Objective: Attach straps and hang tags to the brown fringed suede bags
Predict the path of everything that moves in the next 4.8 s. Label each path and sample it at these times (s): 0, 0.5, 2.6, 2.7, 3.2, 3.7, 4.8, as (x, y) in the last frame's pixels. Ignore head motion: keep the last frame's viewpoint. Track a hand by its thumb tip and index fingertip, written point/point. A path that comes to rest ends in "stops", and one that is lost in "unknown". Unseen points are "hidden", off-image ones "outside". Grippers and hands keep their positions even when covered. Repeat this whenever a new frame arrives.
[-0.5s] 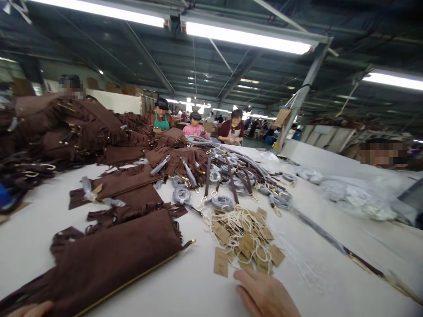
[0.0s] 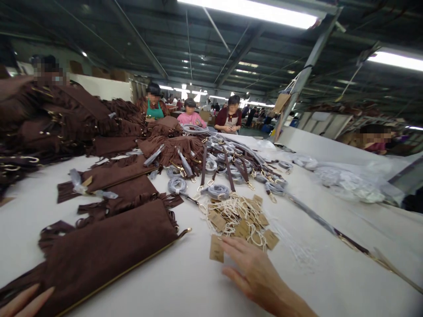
kraft paper hang tag with string: (217, 248) (215, 226) hidden hidden hidden hidden outside
right hand: (227, 261)/(222, 246) (222, 223)/(219, 229) outside outside outside outside outside

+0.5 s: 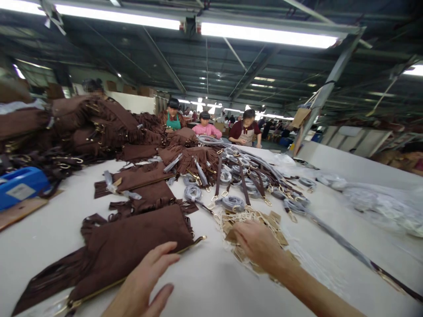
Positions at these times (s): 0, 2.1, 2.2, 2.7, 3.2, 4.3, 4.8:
brown fringed suede bag: (132, 247) (132, 247) (132, 247) (132, 247) (136, 248) (140, 244) (144, 244)
kraft paper hang tag with string: (231, 236) hidden hidden hidden hidden (110, 311) (112, 306)
left hand: (166, 286)/(181, 259) outside outside outside outside outside/(51, 316) outside/(57, 305)
right hand: (238, 233)/(235, 239) outside outside outside (101, 313)/outside (79, 291)/(78, 306) (76, 291)/(77, 301)

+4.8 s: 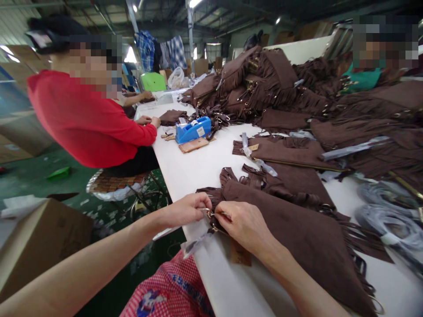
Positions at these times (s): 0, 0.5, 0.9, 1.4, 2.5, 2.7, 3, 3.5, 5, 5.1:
brown fringed suede bag: (294, 238) (288, 234) (287, 231) (286, 236) (284, 236) (284, 234) (284, 236) (286, 234) hidden (276, 213)
kraft paper hang tag with string: (241, 253) (239, 253) (238, 254) (234, 259) (233, 259) (232, 256) (231, 251) (226, 250) hidden hidden
left hand: (203, 220)/(210, 212) (202, 222)/(208, 215) (202, 219)/(209, 213) (202, 228)/(210, 215) (200, 218)/(210, 210) (199, 218)/(209, 210) (204, 218)/(212, 209) (208, 216)/(210, 221) unknown
right hand: (219, 213)/(218, 219) (217, 215)/(216, 222) (211, 217)/(215, 224) (208, 220)/(207, 222) (206, 216)/(199, 221) (204, 219)/(199, 223) (213, 205)/(212, 215) (215, 208)/(217, 216) unknown

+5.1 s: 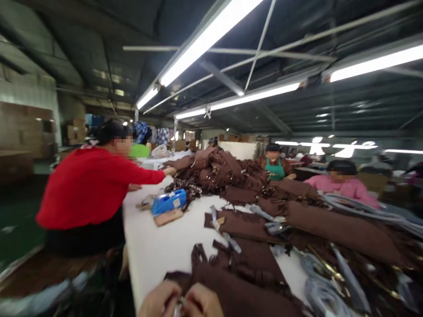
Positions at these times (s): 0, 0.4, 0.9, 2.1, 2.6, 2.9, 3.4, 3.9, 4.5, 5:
brown fringed suede bag: (245, 298) outside outside hidden hidden hidden outside outside outside (228, 262)
kraft paper hang tag with string: hidden outside outside hidden hidden hidden (192, 292) (189, 303) hidden hidden
left hand: (192, 281)/(194, 283) (176, 305)/(182, 307) (179, 306)/(186, 307) (176, 204)/(180, 210) (162, 158)/(169, 170) (175, 179)/(179, 181) (181, 300)/(183, 287) (183, 299)/(189, 283) outside/(165, 284) (188, 224)/(191, 231)
right hand: (184, 288)/(183, 285) (191, 292)/(191, 309) (192, 287)/(193, 303) unknown

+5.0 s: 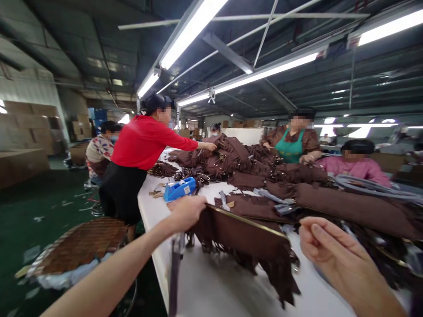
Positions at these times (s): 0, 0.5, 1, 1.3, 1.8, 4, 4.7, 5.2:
brown fringed suede bag: (241, 240) (201, 234) (179, 231) stops
brown fringed suede bag: (251, 207) (251, 207) (251, 202) (255, 188) (240, 203) (289, 270) stops
coiled plastic-wrapped strap with gold clasps: (335, 272) (335, 272) (335, 272) (335, 272) (335, 272) outside hidden hidden
right hand: (306, 230)/(297, 223) (279, 233)/(276, 238) (251, 209)/(246, 209) (257, 185)/(255, 186) (262, 192)/(255, 192) (369, 292)/(373, 304) unknown

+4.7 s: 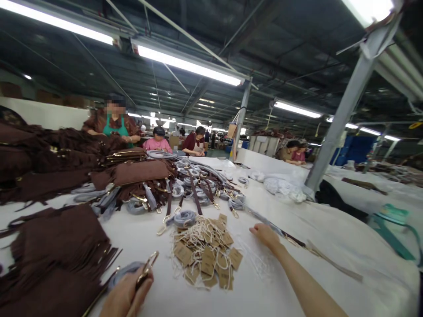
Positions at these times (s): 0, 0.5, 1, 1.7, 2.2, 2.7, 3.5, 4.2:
coiled plastic-wrapped strap with gold clasps: hidden hidden (134, 273) (136, 277) hidden hidden (131, 278) (121, 278)
right hand: (249, 229)/(253, 231) (244, 223)/(247, 225) (235, 220)/(234, 220) (244, 243)/(244, 241) unknown

